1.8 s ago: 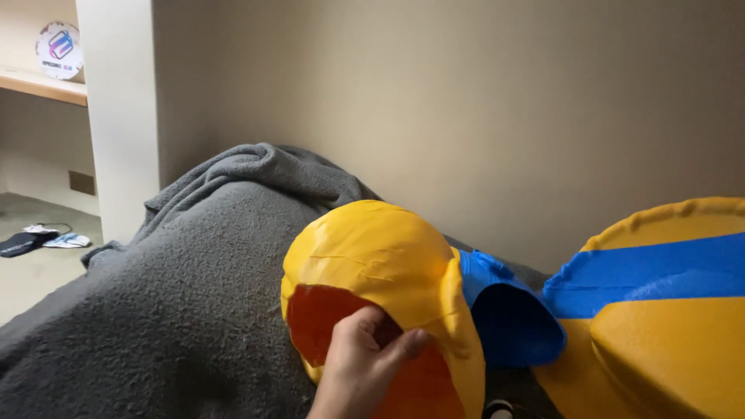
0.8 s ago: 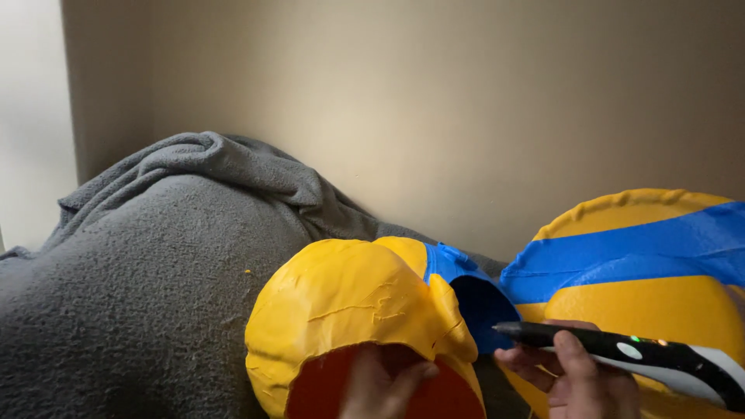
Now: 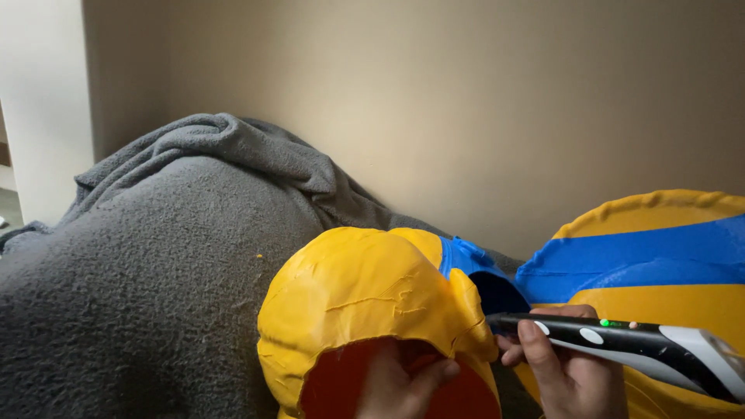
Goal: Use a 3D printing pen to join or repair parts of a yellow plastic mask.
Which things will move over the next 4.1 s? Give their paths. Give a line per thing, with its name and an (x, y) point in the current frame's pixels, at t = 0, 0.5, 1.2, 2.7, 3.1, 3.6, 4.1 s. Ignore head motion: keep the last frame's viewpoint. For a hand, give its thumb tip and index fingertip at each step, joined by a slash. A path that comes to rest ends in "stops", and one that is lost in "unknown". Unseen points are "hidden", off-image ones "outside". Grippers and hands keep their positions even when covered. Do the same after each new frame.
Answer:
black and white 3D printing pen: (623, 343) (610, 362) (592, 359) (586, 314) (588, 335) (593, 342) (586, 357)
right hand: (528, 326)/(532, 321) (512, 338)/(526, 327) (498, 342)/(511, 333) (506, 327)/(507, 328) (501, 334)/(506, 330) (506, 339)/(505, 340) (494, 341)/(506, 336)

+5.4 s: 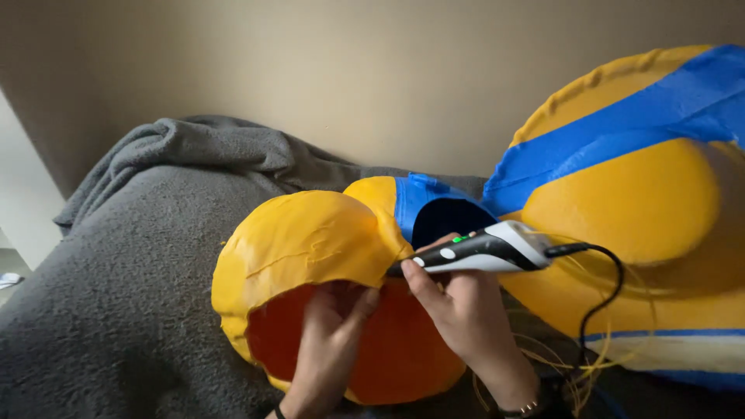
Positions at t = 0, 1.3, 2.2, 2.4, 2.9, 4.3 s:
yellow plastic mask: (332, 293) (360, 324) (365, 325) stops
black and white 3D printing pen: (471, 253) (487, 272) (488, 284) (487, 286) (493, 281) (499, 299)
left hand: (376, 292)/(379, 276) (386, 305)/(389, 290) (394, 306)/(392, 289) (389, 310)/(400, 298) (391, 304)/(398, 282) (400, 302)/(402, 285)
right hand: (407, 264)/(419, 261) (420, 285)/(428, 288) (423, 289)/(429, 284) (423, 292)/(430, 286) (426, 294)/(429, 297) (428, 298)/(440, 290)

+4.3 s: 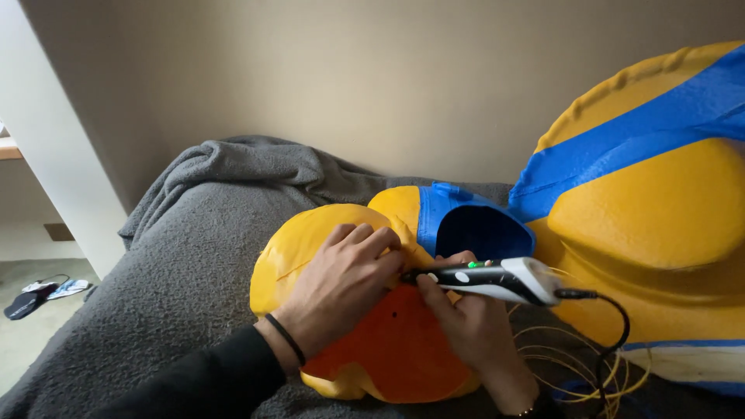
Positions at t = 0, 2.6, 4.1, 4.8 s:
black and white 3D printing pen: (484, 279) (488, 267) (523, 262) (512, 270)
right hand: (420, 279)/(433, 273) (464, 263)/(475, 260) (475, 261)/(491, 261) (502, 262)/(496, 250)

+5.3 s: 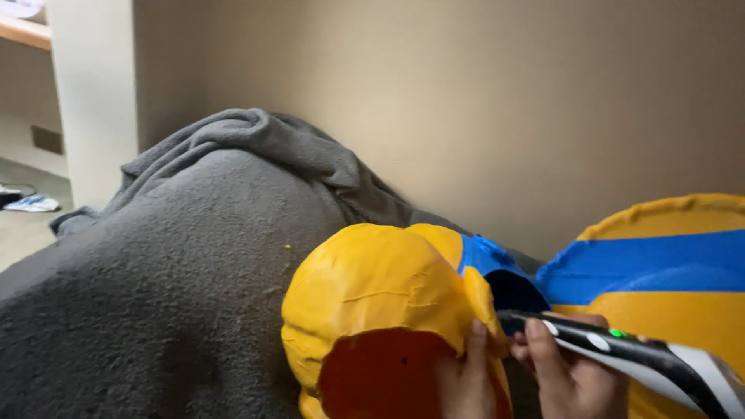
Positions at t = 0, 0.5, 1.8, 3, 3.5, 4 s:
black and white 3D printing pen: (629, 358) (617, 357) (598, 371) (605, 378) (578, 385) (552, 393)
right hand: (536, 326)/(548, 320) (523, 328)/(533, 323) (507, 335)/(523, 330) (516, 335)/(532, 327) (501, 341)/(521, 333) (487, 346)/(509, 341)

